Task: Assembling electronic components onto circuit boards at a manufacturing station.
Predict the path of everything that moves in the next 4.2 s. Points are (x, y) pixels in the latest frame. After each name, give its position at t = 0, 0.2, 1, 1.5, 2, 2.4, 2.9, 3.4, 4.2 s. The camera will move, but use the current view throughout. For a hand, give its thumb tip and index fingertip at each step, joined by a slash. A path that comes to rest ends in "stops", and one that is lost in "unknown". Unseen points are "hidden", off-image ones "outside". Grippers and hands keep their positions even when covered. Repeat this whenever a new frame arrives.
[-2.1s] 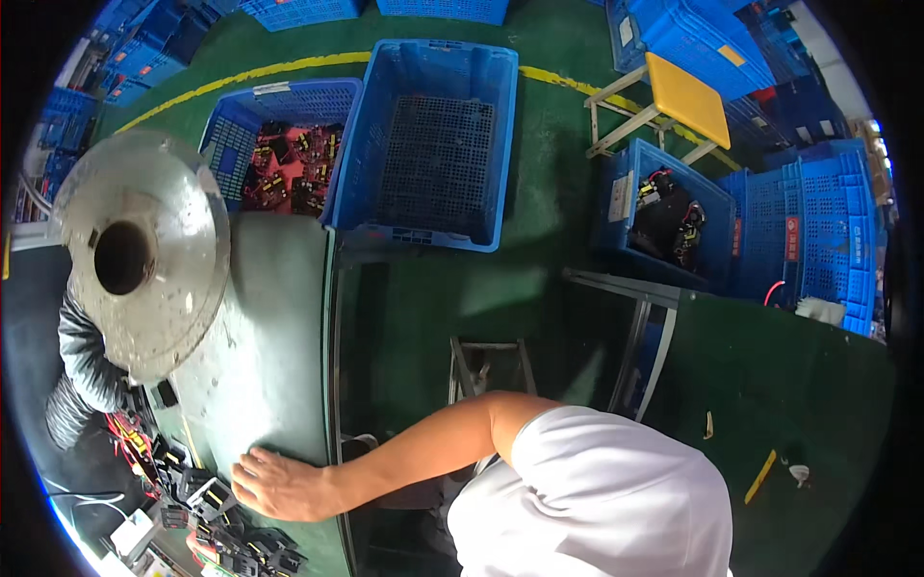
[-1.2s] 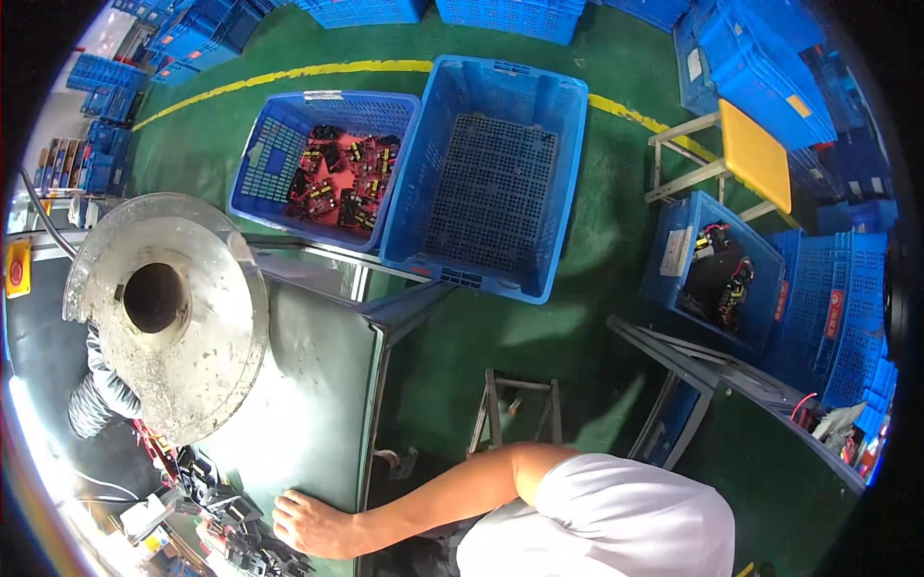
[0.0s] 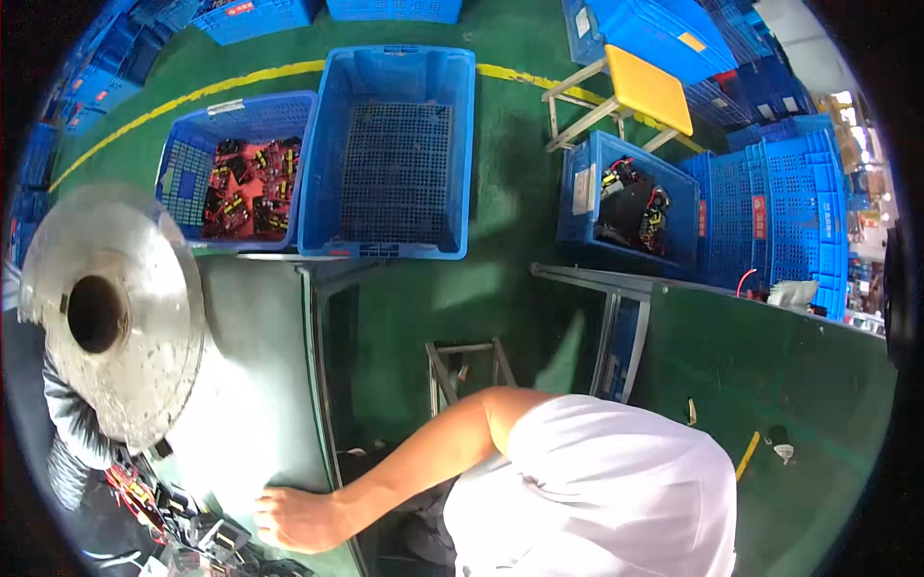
right hand: (280, 541)/(278, 533) (289, 530)/(289, 521) (288, 471)/(255, 471) (282, 456)/(250, 457) (270, 443)/(244, 439) (264, 480)/(246, 465) (266, 455)/(240, 442) (294, 468)/(261, 467) (294, 513)/(287, 501)

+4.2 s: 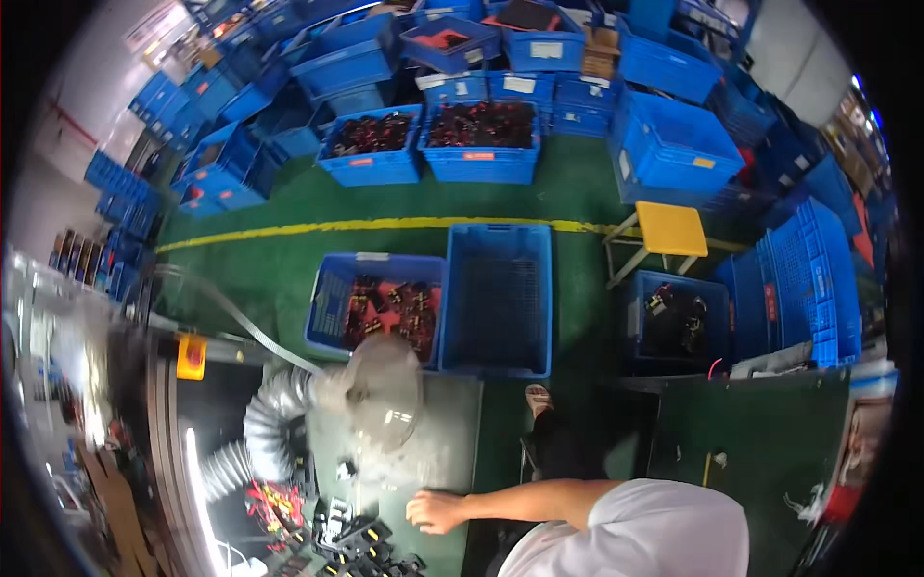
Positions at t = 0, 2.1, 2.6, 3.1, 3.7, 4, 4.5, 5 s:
blue plastic crate with a pink liner sheet: (679, 141) (679, 141) (679, 141) (667, 139) (694, 157) (681, 159) (682, 163) (673, 148)
left hand: outside (483, 308)/(486, 312) (475, 226)/(478, 225) (442, 260)/(446, 265) (520, 236)/(519, 247) (514, 228)/(510, 241) (505, 205)/(502, 216) (508, 198)/(504, 210)
right hand: (424, 530)/(419, 523) (637, 250)/(637, 248) (649, 248)/(650, 252) (642, 149)/(657, 146) (703, 130)/(706, 130) (686, 171)/(692, 169) (661, 201)/(666, 198) (659, 182)/(665, 179)

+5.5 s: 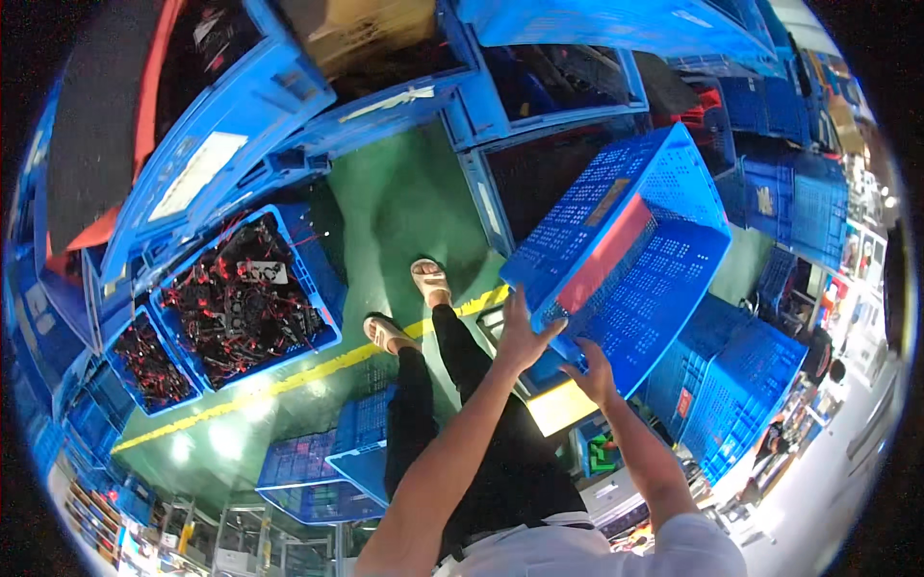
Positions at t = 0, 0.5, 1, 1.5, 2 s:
blue plastic crate with a pink liner sheet: (621, 252) (656, 254) (632, 211) (620, 203) (646, 211)
left hand: (552, 315)/(522, 282) (557, 283)/(551, 255) (535, 162)/(504, 171) (340, 383)/(338, 372) (326, 467)/(318, 454)
right hand: (564, 364)/(578, 340) (641, 355)/(651, 357) (601, 306)/(602, 308) (613, 304)/(622, 309) (430, 253)/(436, 223)

